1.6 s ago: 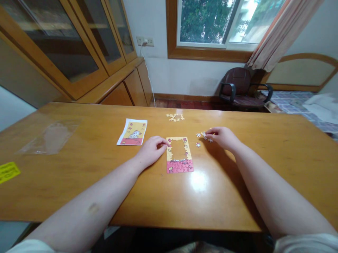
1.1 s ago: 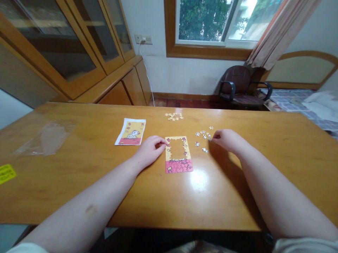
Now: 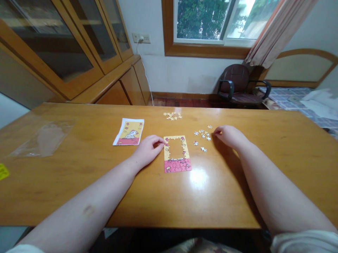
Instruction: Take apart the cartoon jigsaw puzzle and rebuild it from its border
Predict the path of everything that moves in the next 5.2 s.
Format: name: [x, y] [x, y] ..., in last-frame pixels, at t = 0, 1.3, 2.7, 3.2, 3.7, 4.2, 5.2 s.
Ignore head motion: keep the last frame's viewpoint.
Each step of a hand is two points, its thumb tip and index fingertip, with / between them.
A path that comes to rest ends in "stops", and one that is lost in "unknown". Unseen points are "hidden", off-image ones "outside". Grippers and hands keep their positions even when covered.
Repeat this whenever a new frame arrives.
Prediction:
right hand: [217, 134]/[215, 135] [216, 132]/[212, 132] [215, 132]/[211, 132] [214, 137]/[211, 138] [211, 139]/[209, 140] [202, 141]/[196, 138] [198, 138]/[196, 138]

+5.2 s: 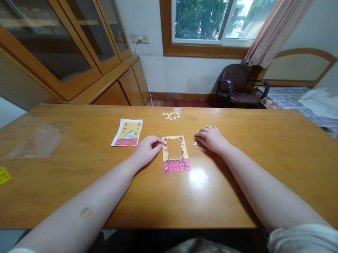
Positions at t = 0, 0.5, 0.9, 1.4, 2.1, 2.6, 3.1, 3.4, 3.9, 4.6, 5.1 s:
small white jigsaw piece: [195, 136] [196, 139] [196, 139] [190, 145] [175, 156] stops
left hand: [162, 144]/[163, 146] [162, 144]/[164, 146] [162, 144]/[164, 146] [164, 147]/[166, 148] [170, 159]/[170, 159] [171, 160]/[171, 160] [171, 161]/[173, 159] [172, 163]/[174, 160] [171, 165]/[175, 161] [172, 163]/[174, 160] [166, 151]/[168, 149]
right hand: [197, 138]/[195, 138] [198, 139]/[197, 139] [198, 139]/[198, 140] [193, 146]/[193, 146] [178, 158]/[177, 157] [179, 158]/[177, 157] [181, 158]/[179, 158] [183, 161]/[178, 162] [183, 162]/[178, 162] [178, 162]/[178, 161] [198, 137]/[198, 139]

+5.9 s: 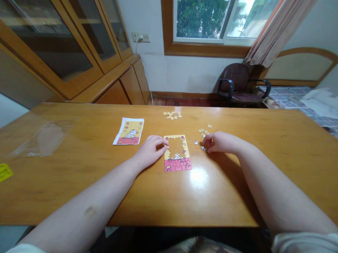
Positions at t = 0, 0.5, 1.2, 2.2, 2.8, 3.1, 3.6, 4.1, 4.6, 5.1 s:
small white jigsaw piece: [206, 131] [206, 131] [206, 131] [208, 133] [210, 134] [209, 135] [184, 152] [183, 155] stops
left hand: [166, 147]/[168, 147] [166, 147]/[168, 147] [167, 147]/[168, 147] [167, 147]/[168, 147] [167, 147]/[168, 147] [167, 147]/[168, 147] [172, 163]/[175, 159] [171, 164]/[175, 160] unknown
right hand: [210, 151]/[205, 148] [208, 142]/[206, 142] [216, 134]/[212, 135] [214, 134]/[207, 135] [213, 135]/[211, 136] [212, 136]/[212, 136] [189, 158]/[188, 159] [188, 161]/[188, 162] [187, 185]/[188, 163] [185, 181]/[187, 159]

